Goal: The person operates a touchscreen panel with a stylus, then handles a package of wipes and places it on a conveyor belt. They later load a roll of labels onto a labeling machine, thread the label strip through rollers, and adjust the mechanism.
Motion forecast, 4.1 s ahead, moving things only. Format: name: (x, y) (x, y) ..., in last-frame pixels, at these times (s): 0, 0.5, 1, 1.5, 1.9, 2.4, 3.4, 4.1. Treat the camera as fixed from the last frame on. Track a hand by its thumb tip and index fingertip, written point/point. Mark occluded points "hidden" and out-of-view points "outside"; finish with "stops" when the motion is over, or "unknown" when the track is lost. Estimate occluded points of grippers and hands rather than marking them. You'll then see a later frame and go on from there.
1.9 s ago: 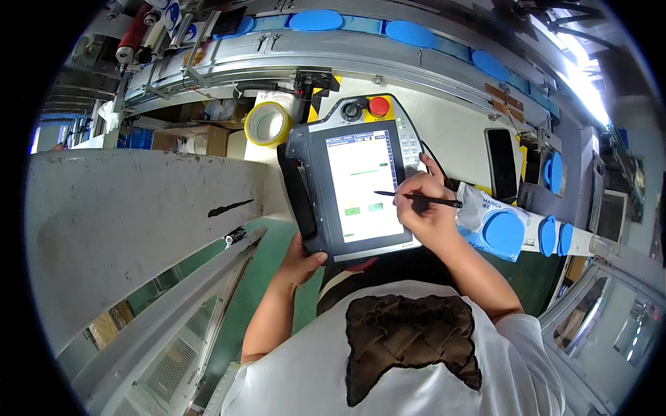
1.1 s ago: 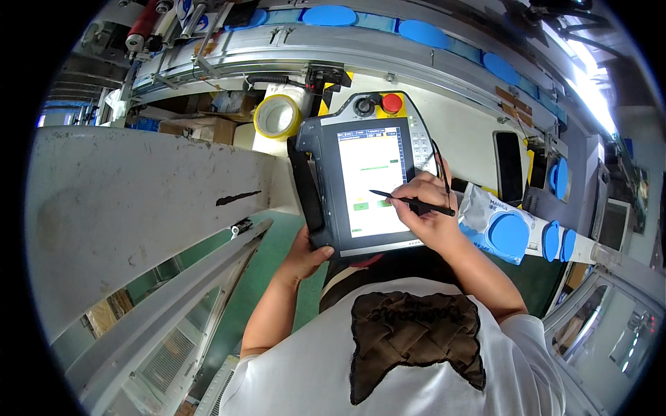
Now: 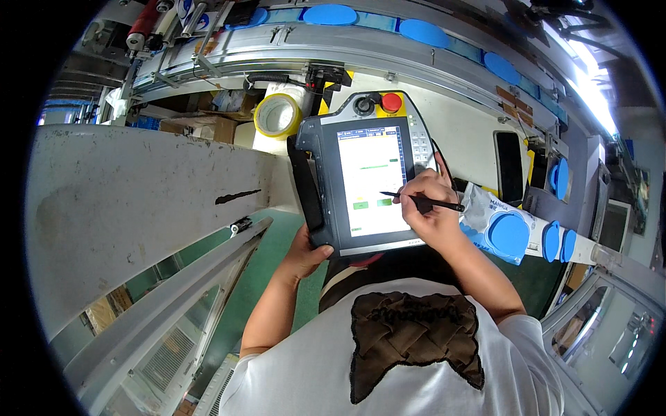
gray touchscreen control pendant: (364, 176) (364, 175) (364, 175) (356, 172) (370, 162) (362, 151) (373, 165) (373, 167)
black stylus: (421, 200) (424, 201) (437, 194) (480, 155) (480, 155) (480, 155) (495, 129) (435, 176)
left hand: (332, 248)/(329, 213) (333, 248)/(329, 213) (332, 248)/(329, 214) (314, 240)/(312, 210) (332, 224)/(336, 199) (332, 210)/(336, 189) (338, 237)/(336, 200) (341, 239)/(340, 202)
right hand: (405, 197)/(407, 198) (405, 199)/(409, 199) (419, 192)/(423, 194) (519, 155)/(469, 159) (523, 239)/(526, 226) (527, 247)/(530, 237) (487, 129)/(479, 128) (415, 180)/(420, 179)

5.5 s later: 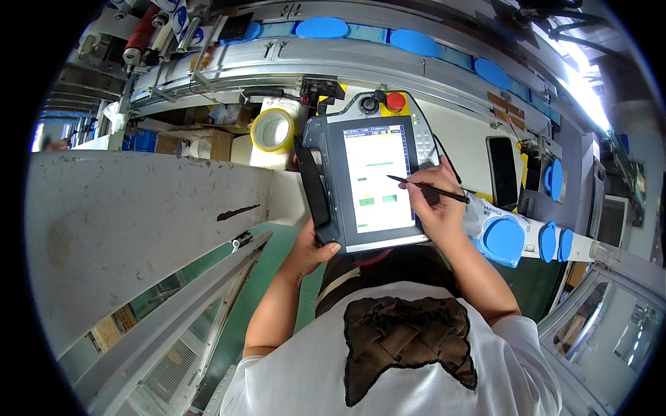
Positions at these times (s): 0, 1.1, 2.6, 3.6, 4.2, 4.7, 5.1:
gray touchscreen control pendant: (369, 174) (370, 174) (395, 157) stops
black stylus: (428, 188) (435, 189) (473, 153) stops
blue oval plastic lid: (504, 238) (504, 238) (504, 238) (515, 249) (585, 257) hidden (628, 247)
left hand: (340, 245)/(337, 207) (340, 245)/(337, 208) (372, 216)/(360, 189) (463, 248)/(480, 201) (459, 243)/(474, 197) (465, 259)/(480, 194) (576, 291)/(581, 266)
right hand: (410, 188)/(411, 185) (415, 191)/(417, 191) (504, 243)/(511, 216) (497, 267)/(516, 253) (576, 277)/(612, 243) unknown

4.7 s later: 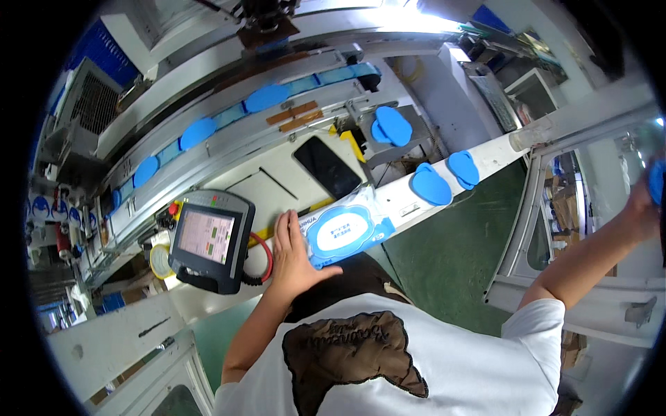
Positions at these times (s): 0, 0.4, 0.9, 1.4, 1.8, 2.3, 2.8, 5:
blue oval plastic lid: (657, 183) (529, 114) (519, 159) (486, 157) (486, 162) (490, 162) stops
left hand: (335, 268)/(294, 213) (446, 227)/(443, 191) (98, 263)/(111, 250) (124, 373)/(113, 305) outside outside (323, 286)/(314, 256) (326, 257)/(296, 217)

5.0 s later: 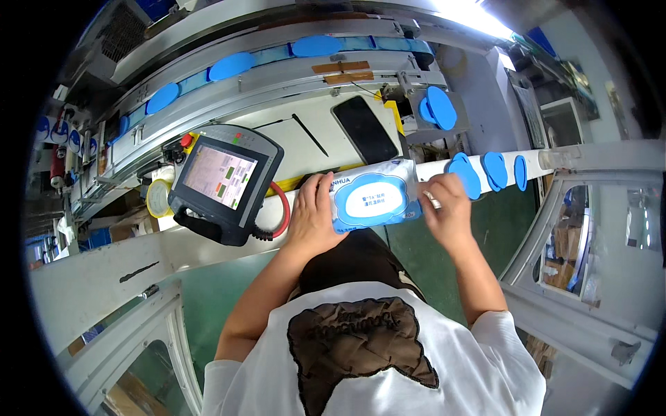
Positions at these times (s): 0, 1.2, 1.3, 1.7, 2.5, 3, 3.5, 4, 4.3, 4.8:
blue and white wipes package: (375, 197) (372, 195) (371, 195) (373, 195) (374, 194) (374, 195) (375, 193) (377, 193) (367, 190) (393, 188)
right hand: (419, 196)/(418, 190) (424, 215)/(421, 210) (439, 214)/(438, 207) (426, 221)/(427, 215) (397, 227)/(395, 219) (389, 228)/(385, 219) (385, 233)/(381, 224) (380, 224)/(380, 215) (247, 225)/(229, 180) (75, 304)/(62, 235)

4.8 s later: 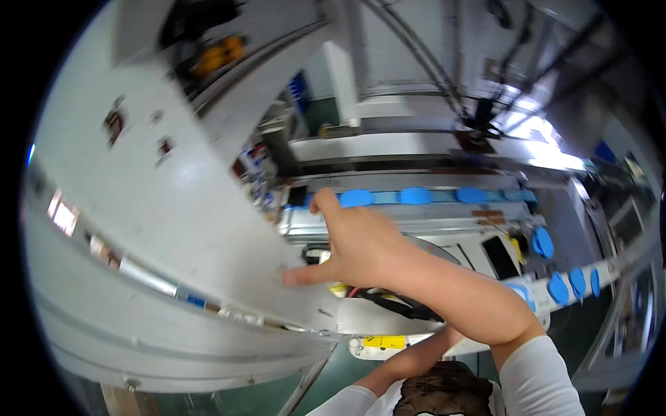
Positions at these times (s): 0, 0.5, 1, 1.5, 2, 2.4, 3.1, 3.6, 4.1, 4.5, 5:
blue and white wipes package: (518, 296) (497, 296) (472, 355) (468, 382) (506, 406) outside hidden (639, 280) (631, 213) (614, 182) (610, 189)
left hand: (481, 320)/(483, 295) (482, 321)/(485, 295) (465, 357)/(466, 330) (458, 392)/(458, 362) (493, 415)/(517, 389) outside (626, 358)/(624, 356) (633, 274)/(631, 278) (625, 208)/(625, 211) (611, 178)/(611, 180) (610, 180)/(609, 182)
right hand: (304, 286)/(324, 233) (508, 338)/(505, 333) (262, 249)/(272, 239) (431, 221)/(417, 212) outside/(531, 415) outside unknown

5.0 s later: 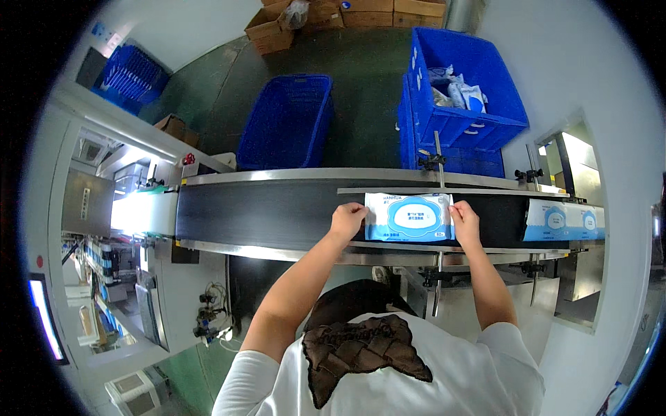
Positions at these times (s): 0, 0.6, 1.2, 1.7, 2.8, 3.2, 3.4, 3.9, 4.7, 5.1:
blue and white wipes package: (409, 217) (144, 217) (144, 217) (144, 217) (144, 217) (144, 217) (144, 217) hidden hidden hidden
left hand: (364, 209)/(363, 211) (254, 279)/(255, 278) (301, 337)/(298, 337) (303, 348)/(300, 350) (289, 352)/(289, 357) (315, 371)/(318, 375) (312, 384)/(316, 386) (272, 415)/(277, 413) outside (136, 371)/(137, 372)
right hand: (451, 207)/(454, 207) (465, 197)/(463, 202) (399, 167)/(399, 174) (307, 169)/(311, 174) (195, 178)/(199, 180) (158, 233)/(159, 234) (166, 343)/(169, 342) (187, 393)/(184, 387) (142, 370)/(143, 368) (120, 333)/(120, 332)

